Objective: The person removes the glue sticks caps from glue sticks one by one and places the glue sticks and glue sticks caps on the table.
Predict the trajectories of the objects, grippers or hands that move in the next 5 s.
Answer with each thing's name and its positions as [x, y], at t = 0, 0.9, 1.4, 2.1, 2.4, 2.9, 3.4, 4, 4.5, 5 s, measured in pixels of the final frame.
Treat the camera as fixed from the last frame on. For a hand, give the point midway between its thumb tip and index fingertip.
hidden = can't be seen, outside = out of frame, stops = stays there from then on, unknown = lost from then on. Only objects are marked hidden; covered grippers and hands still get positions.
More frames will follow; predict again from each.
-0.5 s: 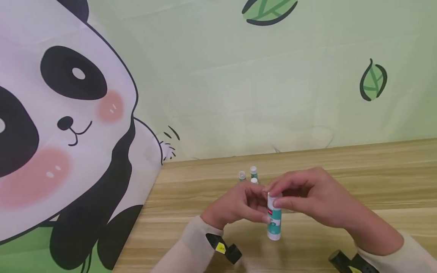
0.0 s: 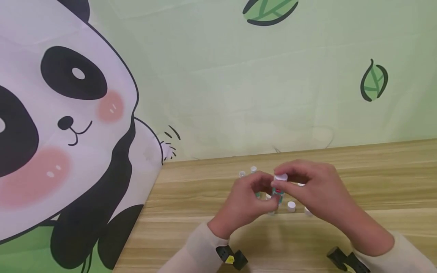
teal and white glue stick: [278, 196] [281, 221] [278, 193] [278, 201] [280, 231] [280, 214] [272, 195] [280, 231] [281, 242] [273, 225]
white glue stick cap: [281, 180] [279, 199] [280, 177] [280, 187] [281, 210] [280, 194] [279, 183] [279, 210] [281, 214] [282, 193]
left hand: [273, 188] [276, 209] [275, 190] [277, 196] [276, 217] [276, 204] [269, 189] [274, 218] [275, 230] [268, 218]
right hand: [267, 177] [271, 194] [269, 176] [271, 184] [277, 204] [274, 192] [268, 182] [273, 206] [280, 210] [278, 193]

